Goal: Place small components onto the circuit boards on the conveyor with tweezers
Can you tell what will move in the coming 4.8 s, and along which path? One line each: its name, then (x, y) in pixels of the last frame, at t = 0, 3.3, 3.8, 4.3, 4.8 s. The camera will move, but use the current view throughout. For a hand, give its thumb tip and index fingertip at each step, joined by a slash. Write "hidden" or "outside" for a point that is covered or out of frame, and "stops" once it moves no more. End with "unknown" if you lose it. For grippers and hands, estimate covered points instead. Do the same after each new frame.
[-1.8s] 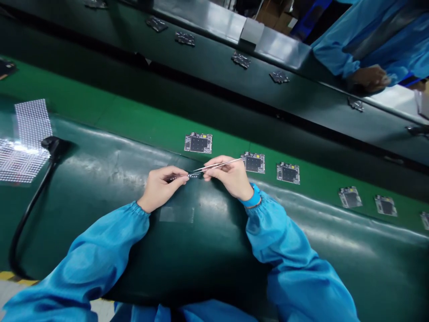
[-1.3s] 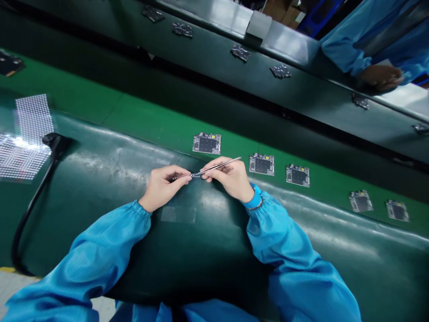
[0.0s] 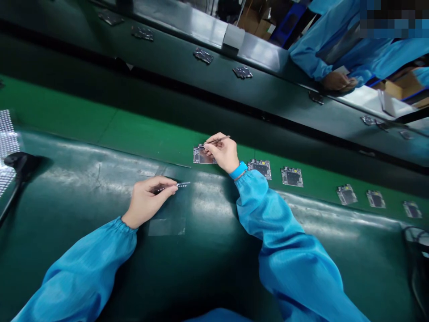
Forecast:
metal tweezers: (216, 140) hidden (235, 204) stops
clear film strip with small white components: (174, 187) hidden (165, 195) (197, 201) (201, 204)

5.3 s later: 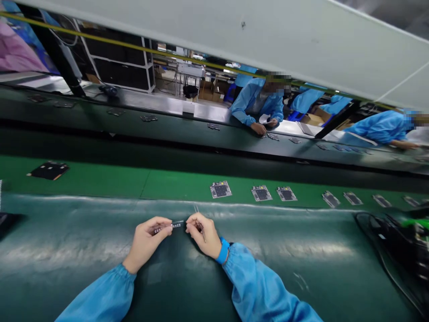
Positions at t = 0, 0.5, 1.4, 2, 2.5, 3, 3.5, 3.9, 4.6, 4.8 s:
right hand: (188, 225)/(187, 226) (188, 226)/(187, 226) (188, 226)/(187, 226) (188, 226)/(187, 227) (188, 226)/(187, 228) (188, 226)/(187, 227) (188, 226)/(187, 227) (187, 227)/(186, 227) (197, 217)/(190, 212) (200, 216)/(192, 208)

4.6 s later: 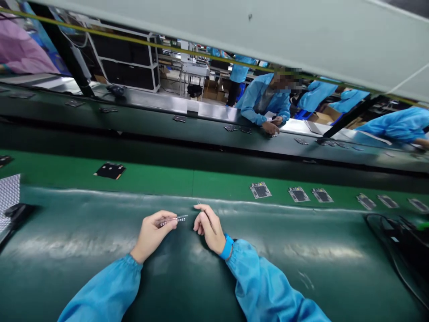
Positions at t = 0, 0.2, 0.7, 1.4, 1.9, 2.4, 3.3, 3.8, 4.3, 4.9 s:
metal tweezers: (203, 217) (206, 215) (213, 209) (207, 199) (145, 172) (153, 174) (187, 183) (216, 187) (211, 192) (200, 194)
clear film strip with small white components: (173, 220) (174, 218) (175, 216) (155, 224) (154, 228) (153, 227) (153, 226) (171, 214) stops
circuit board with black back: (109, 171) (109, 171) (109, 171) (109, 171) (125, 172) (131, 173) (165, 188) (182, 186) stops
left hand: (176, 221)/(176, 219) (177, 220)/(176, 217) (179, 219)/(179, 214) (159, 225)/(159, 220) (158, 228)/(159, 226) (157, 228)/(158, 225) (157, 226)/(157, 223) (175, 216)/(174, 213) stops
right hand: (201, 213)/(194, 209) (205, 212)/(196, 205) (205, 207)/(205, 201) (194, 195)/(192, 193) (133, 185)/(136, 170) (141, 183)/(144, 173) (179, 181)/(175, 175) (211, 181)/(205, 184) (199, 190)/(199, 189) (190, 198)/(191, 196)

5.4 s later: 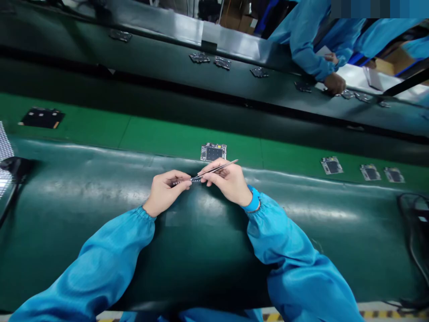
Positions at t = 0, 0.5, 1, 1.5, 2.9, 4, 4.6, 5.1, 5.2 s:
metal tweezers: (217, 169) (215, 169) (232, 152) (243, 142) (233, 172) (239, 195) (227, 207) stops
clear film strip with small white components: (187, 181) (186, 181) (186, 182) (185, 182) (188, 184) (205, 190) (200, 205) stops
left hand: (191, 182)/(190, 180) (192, 182)/(189, 181) (191, 182)/(189, 179) (190, 184)/(187, 180) (192, 186)/(190, 180) (168, 174)/(178, 172) (198, 206)/(198, 200) (200, 207)/(198, 205) (200, 207)/(199, 204)
right hand: (203, 174)/(203, 173) (200, 174)/(201, 174) (220, 154)/(221, 155) (230, 141)/(233, 143) (225, 168)/(221, 165) (224, 192)/(226, 187) (211, 208)/(209, 205) (207, 213)/(207, 203) (207, 213)/(207, 202)

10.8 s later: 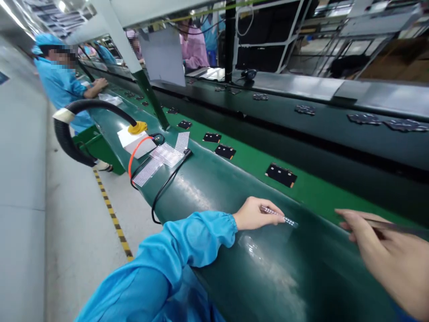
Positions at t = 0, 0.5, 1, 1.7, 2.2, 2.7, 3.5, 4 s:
metal tweezers: (395, 228) (347, 212) (320, 203) (278, 167) (284, 155) (357, 210) (358, 236) (360, 235)
clear film strip with small white components: (279, 216) (278, 215) (277, 221) (268, 215) (250, 203) (275, 216) (291, 220) (292, 220)
circuit board with black back: (281, 175) (281, 175) (296, 185) (295, 193) (295, 197) stops
circuit board with black back: (225, 152) (225, 152) (225, 152) (225, 152) (272, 165) (264, 177) stops
left hand: (291, 224)/(283, 217) (290, 222)/(285, 216) (282, 224)/(279, 221) (272, 217)/(270, 215) (256, 206)/(254, 204) (281, 218)/(279, 216) (296, 223)/(294, 222) (297, 223)/(294, 222)

